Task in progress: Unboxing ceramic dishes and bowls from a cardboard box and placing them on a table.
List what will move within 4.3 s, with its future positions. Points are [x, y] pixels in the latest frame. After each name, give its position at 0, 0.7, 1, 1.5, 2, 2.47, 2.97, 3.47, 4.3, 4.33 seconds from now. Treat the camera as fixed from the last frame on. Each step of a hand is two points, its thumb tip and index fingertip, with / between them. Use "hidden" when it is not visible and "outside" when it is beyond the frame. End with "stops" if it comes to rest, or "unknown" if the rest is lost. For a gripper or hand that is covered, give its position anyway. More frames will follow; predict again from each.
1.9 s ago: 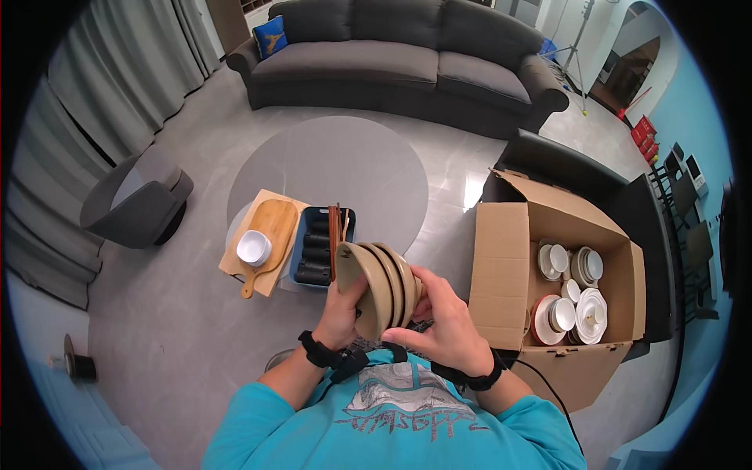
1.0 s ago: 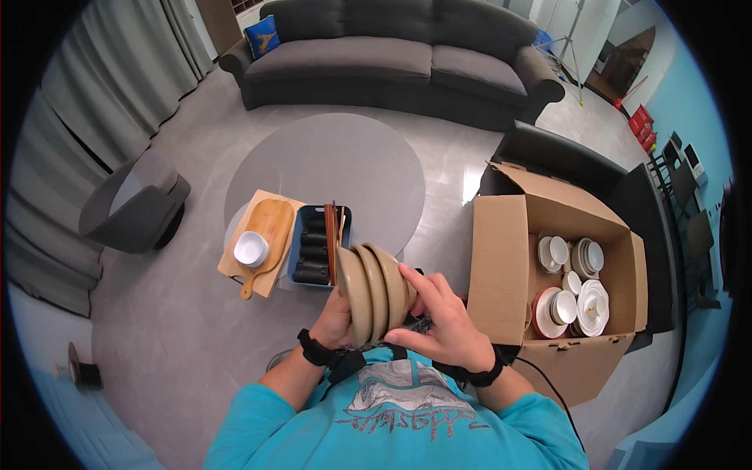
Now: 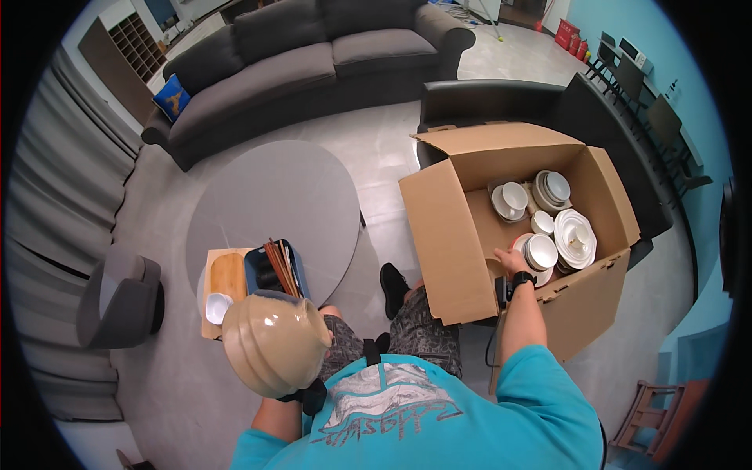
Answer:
stack of beige ceramic bowls: [275, 343] [283, 336] [291, 332] [298, 334] [289, 334] [299, 333] [278, 341] [302, 333] stops
beige ceramic bowl: hidden [493, 272] [499, 269] [504, 262] [525, 211] [414, 239] [317, 293] [306, 313] [320, 307] [320, 306]
left hand: [256, 325]/[301, 309] [271, 308]/[316, 305] [271, 310]/[317, 303] [277, 317]/[311, 309] [275, 336]/[291, 311] [274, 329]/[296, 304] [265, 334]/[282, 302] [281, 320]/[306, 297] [288, 319]/[307, 303] [288, 319]/[306, 303]
right hand: [495, 251]/[504, 253] [491, 272]/[505, 266] [507, 275]/[509, 273] [507, 271]/[507, 271] [542, 212]/[533, 208] [444, 227]/[427, 216] [327, 297]/[336, 269] [301, 345]/[322, 293] [310, 338]/[326, 281] [311, 341]/[326, 282]

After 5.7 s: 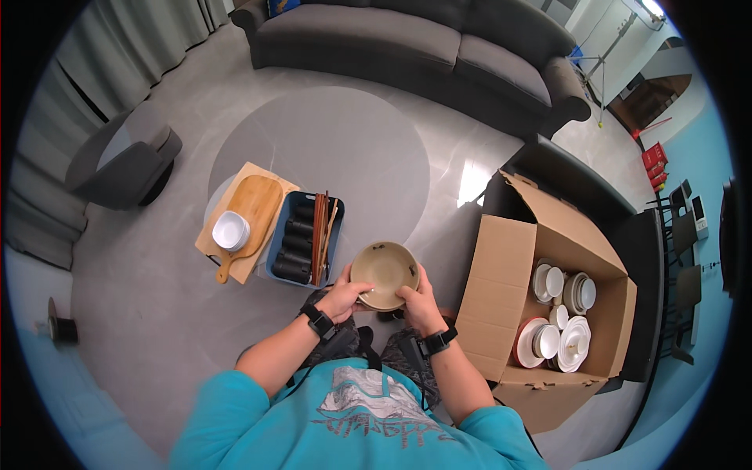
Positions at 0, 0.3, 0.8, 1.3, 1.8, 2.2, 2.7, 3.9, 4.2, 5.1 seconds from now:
stack of beige ceramic bowls: [384, 275] [372, 262] [364, 247] [359, 241] [362, 239] stops
beige ceramic bowl: hidden hidden hidden hidden hidden [509, 346] [509, 346] [487, 331] [488, 330] [537, 304]
left hand: [372, 284]/[367, 265] [364, 275]/[362, 259] [360, 260]/[354, 249] [357, 255]/[358, 253] [355, 255]/[355, 259] [327, 278]/[328, 275] [294, 280]/[293, 277] [293, 279]/[295, 281] [295, 281]/[297, 282] [303, 278]/[305, 281]
right hand: [399, 291]/[406, 260] [386, 275]/[391, 250] [375, 259]/[380, 237] [369, 253]/[380, 233] [374, 251]/[385, 246] [460, 253]/[453, 257] [578, 327]/[565, 329] [492, 328]/[495, 331] [496, 331]/[501, 334] [542, 318]/[537, 323]

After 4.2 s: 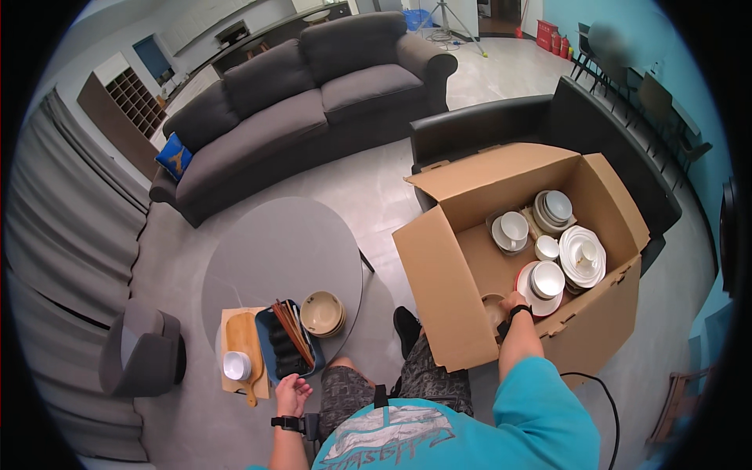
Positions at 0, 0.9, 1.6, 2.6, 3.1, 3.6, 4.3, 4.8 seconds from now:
beige ceramic bowl: [495, 309] [509, 258] [363, 308] [318, 316] [325, 310] [326, 312] [324, 309] [319, 311]
left hand: [294, 375]/[296, 376] [296, 370]/[299, 371] [330, 340]/[346, 344] [319, 325]/[327, 332] [325, 318]/[333, 324] [325, 318]/[336, 329] [325, 322]/[333, 332] [329, 333]/[322, 330]
right hand: [501, 304]/[511, 302] [528, 264]/[527, 270] [391, 299]/[394, 304] [465, 302]/[471, 273] [464, 302]/[468, 271] [465, 302]/[470, 272] [464, 303]/[468, 273] [457, 306]/[464, 276]

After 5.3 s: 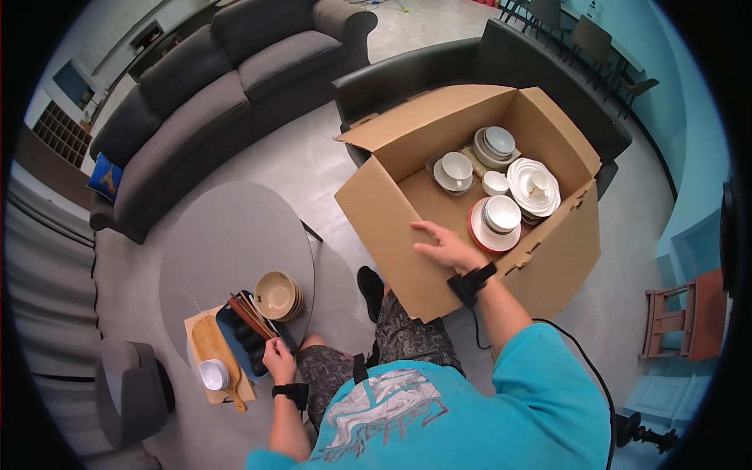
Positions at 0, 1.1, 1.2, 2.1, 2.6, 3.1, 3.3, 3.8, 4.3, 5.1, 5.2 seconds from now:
white ribbed teacup with gold rim: [495, 183] [494, 184] [495, 183] [353, 231] [259, 328] [248, 360] [247, 369] [237, 382] [232, 392] [226, 425] [225, 426]
left hand: [279, 339]/[280, 341] [283, 363]/[289, 372] [284, 364]/[290, 373] [348, 311]/[290, 268] [275, 377]/[221, 321] [228, 406]/[231, 352] [214, 427]/[229, 362] [225, 437]/[216, 373] [224, 447]/[211, 370] [213, 467]/[204, 379] outside/[203, 379]
right hand: [418, 246]/[417, 222] [482, 197]/[492, 198] [482, 194]/[492, 196] [470, 185]/[407, 227] [374, 298]/[265, 275] [291, 381]/[256, 347] [295, 376]/[258, 357] [275, 387]/[244, 334] [274, 397]/[239, 329] [365, 398]/[353, 414] [353, 399]/[320, 397]

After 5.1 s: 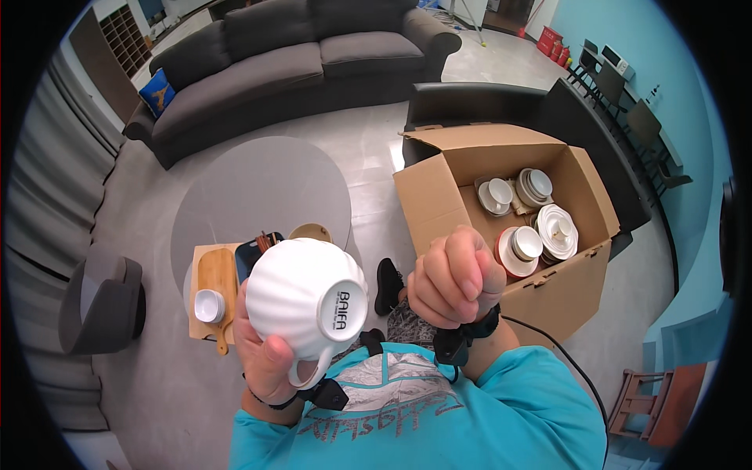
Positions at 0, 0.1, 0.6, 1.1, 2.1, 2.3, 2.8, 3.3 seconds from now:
white ribbed teacup with gold rim: [307, 300] [307, 300] [303, 299] [324, 292] [340, 285] [342, 284] [352, 267] [342, 272]
left hand: [273, 346]/[280, 256] [271, 350]/[280, 254] [267, 353]/[282, 261] [313, 346]/[297, 271] [349, 343]/[298, 241] [351, 349]/[297, 240] [265, 296]/[275, 289] [356, 323]/[284, 240]
right hand: [489, 268]/[473, 285] [479, 268]/[456, 259] [397, 302]/[381, 197] [373, 311]/[349, 222] [375, 325]/[375, 235] [378, 322]/[376, 230] [385, 307]/[395, 217] [368, 319]/[383, 233]

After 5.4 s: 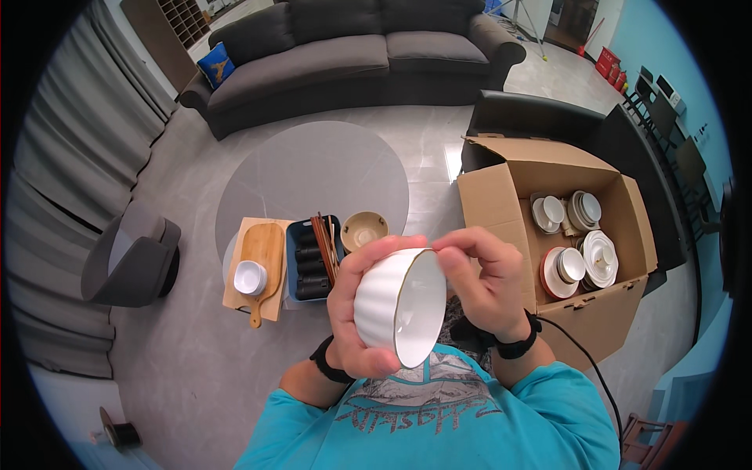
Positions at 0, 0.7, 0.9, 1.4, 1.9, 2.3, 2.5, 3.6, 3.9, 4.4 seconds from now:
white ribbed teacup with gold rim: [401, 305] [400, 300] [402, 298] [408, 295] [384, 296] [363, 299] [362, 296] [419, 265] [397, 272] [366, 283]
left hand: [394, 369]/[388, 233] [396, 355]/[387, 226] [394, 362]/[389, 227] [422, 345]/[400, 230] [295, 292]/[379, 223] [257, 291]/[351, 225] [257, 294]/[344, 224] [322, 253]/[378, 215] [295, 244]/[374, 207] [285, 245]/[364, 217]
right hand: [430, 268]/[437, 246] [425, 259]/[428, 246] [420, 260]/[427, 247] [408, 262]/[424, 241] [431, 295]/[442, 252] [416, 339]/[434, 298] [418, 330]/[424, 305] [543, 345]/[447, 317] [526, 346]/[467, 345] [417, 326]/[402, 320]

